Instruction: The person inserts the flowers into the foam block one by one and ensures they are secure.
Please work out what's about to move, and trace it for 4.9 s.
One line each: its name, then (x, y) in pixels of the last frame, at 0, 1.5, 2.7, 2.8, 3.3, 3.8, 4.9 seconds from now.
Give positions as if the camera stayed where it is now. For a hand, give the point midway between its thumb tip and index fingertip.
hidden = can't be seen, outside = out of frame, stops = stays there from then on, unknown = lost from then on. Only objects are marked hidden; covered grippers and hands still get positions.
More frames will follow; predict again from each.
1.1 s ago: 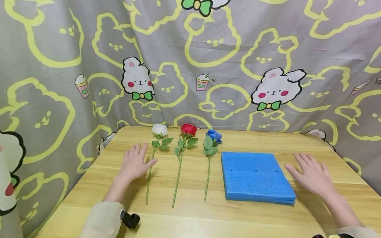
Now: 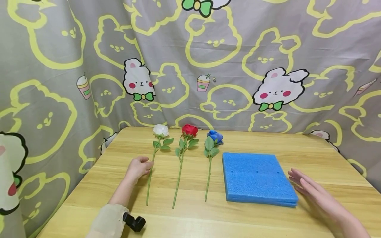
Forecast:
white rose: (154, 159) (154, 160) (156, 155) (155, 153) (154, 143) (160, 138) (191, 132)
left hand: (150, 162) (149, 167) (152, 166) (151, 164) (154, 156) (160, 154) (193, 151)
right hand: (299, 176) (296, 179) (296, 182) (296, 182) (295, 189) stops

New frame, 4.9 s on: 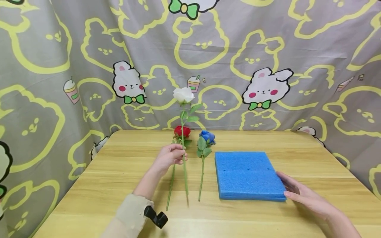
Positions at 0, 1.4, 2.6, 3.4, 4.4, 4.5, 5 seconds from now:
white rose: (182, 133) (215, 119) (259, 103) (280, 112) (286, 117) stops
left hand: (185, 152) (218, 141) (258, 133) (276, 140) (279, 146) stops

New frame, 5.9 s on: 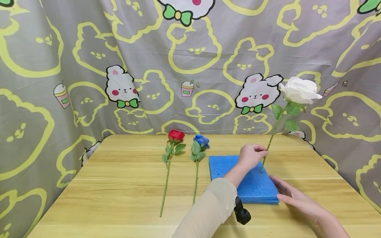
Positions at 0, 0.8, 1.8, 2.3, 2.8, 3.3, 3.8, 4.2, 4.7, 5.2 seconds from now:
left hand: (270, 153) (265, 151) (225, 145) (198, 145) (177, 151) (166, 163) (168, 171) (168, 173) stops

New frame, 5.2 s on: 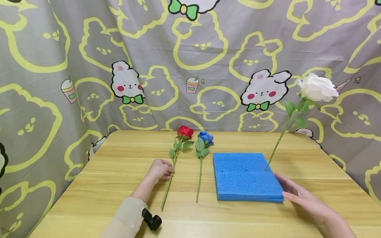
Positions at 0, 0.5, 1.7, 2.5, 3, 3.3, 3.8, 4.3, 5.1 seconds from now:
red rose: (175, 163) (176, 164) (177, 147) (194, 130) (202, 122) (209, 117) (231, 108) (249, 111) (256, 116)
left hand: (173, 170) (175, 173) (181, 160) (196, 153) (204, 147) (210, 145) (230, 139) (248, 141) (255, 144)

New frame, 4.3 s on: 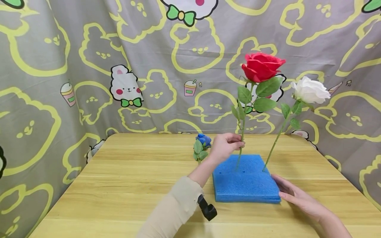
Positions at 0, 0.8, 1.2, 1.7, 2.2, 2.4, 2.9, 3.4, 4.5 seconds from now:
red rose: (245, 112) (252, 118) (254, 121) (253, 125) stops
left hand: (245, 142) (252, 145) (252, 148) (252, 153) (252, 154) (252, 154) (254, 155) (252, 154) (204, 152)

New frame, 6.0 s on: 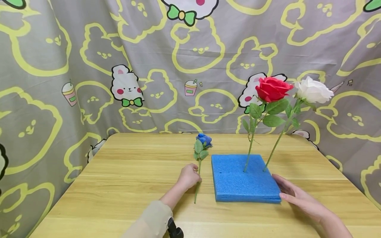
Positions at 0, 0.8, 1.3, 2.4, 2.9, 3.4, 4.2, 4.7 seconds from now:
blue rose: (200, 163) (200, 162) (199, 160) (204, 141) (210, 133) (214, 128) (221, 130) (225, 132)
left hand: (200, 176) (200, 175) (199, 174) (204, 161) (210, 154) (216, 150) (223, 152) (225, 153)

